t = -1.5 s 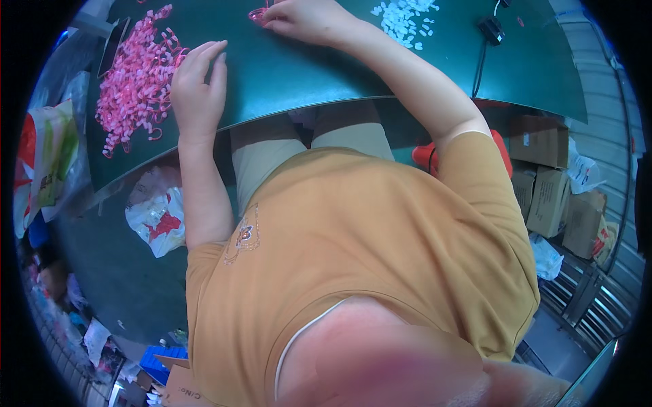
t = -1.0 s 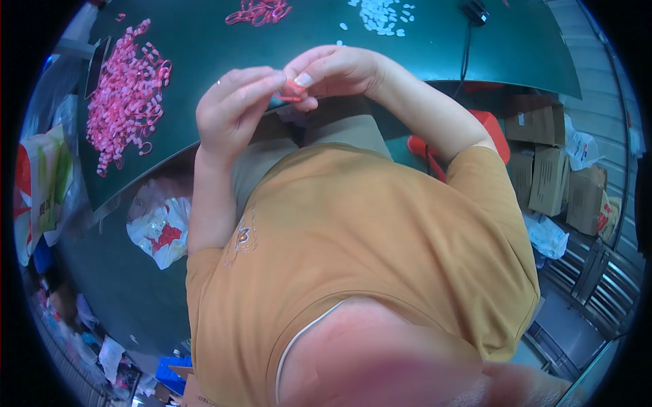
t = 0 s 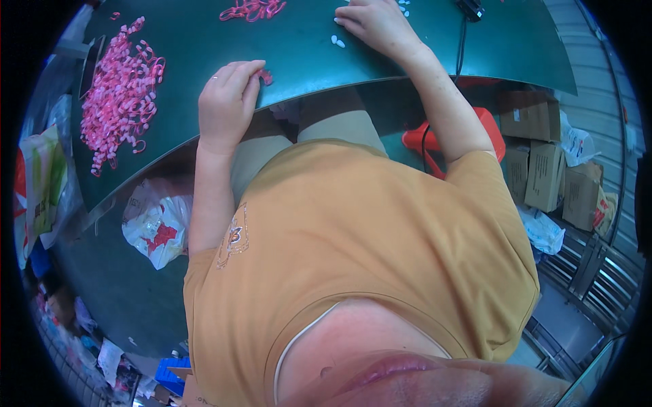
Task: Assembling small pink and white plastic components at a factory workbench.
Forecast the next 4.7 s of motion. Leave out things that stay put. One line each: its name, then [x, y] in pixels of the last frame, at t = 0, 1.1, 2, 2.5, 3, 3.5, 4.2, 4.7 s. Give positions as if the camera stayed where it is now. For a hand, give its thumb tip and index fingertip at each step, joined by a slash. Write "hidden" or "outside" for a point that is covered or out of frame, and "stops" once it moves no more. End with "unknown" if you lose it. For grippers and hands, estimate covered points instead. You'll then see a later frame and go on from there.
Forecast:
right hand: [341, 22]/[343, 17] [264, 67]/[257, 63] [262, 71]/[260, 66] [261, 74]/[258, 70] [258, 74]/[258, 67] [287, 40]/[279, 35] [342, 38]/[341, 35] [339, 41]/[341, 36]

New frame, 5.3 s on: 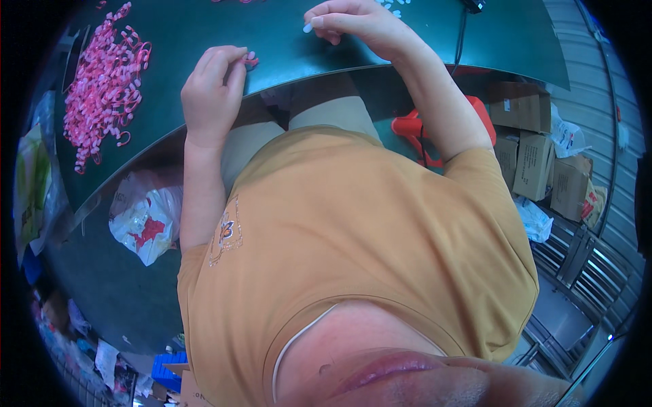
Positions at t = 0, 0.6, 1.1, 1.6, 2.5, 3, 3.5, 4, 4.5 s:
small white oval plastic piece: [308, 27] [294, 53] [292, 51] [293, 58] [293, 58] [292, 62] [288, 60] stops
right hand: [312, 24]/[303, 29] [302, 55]/[294, 47] [300, 57]/[305, 53] [303, 49]/[298, 45] [302, 54]/[305, 50] [295, 63]/[299, 58] [293, 64]/[303, 60] [313, 65]/[294, 61] [301, 61]/[290, 54]

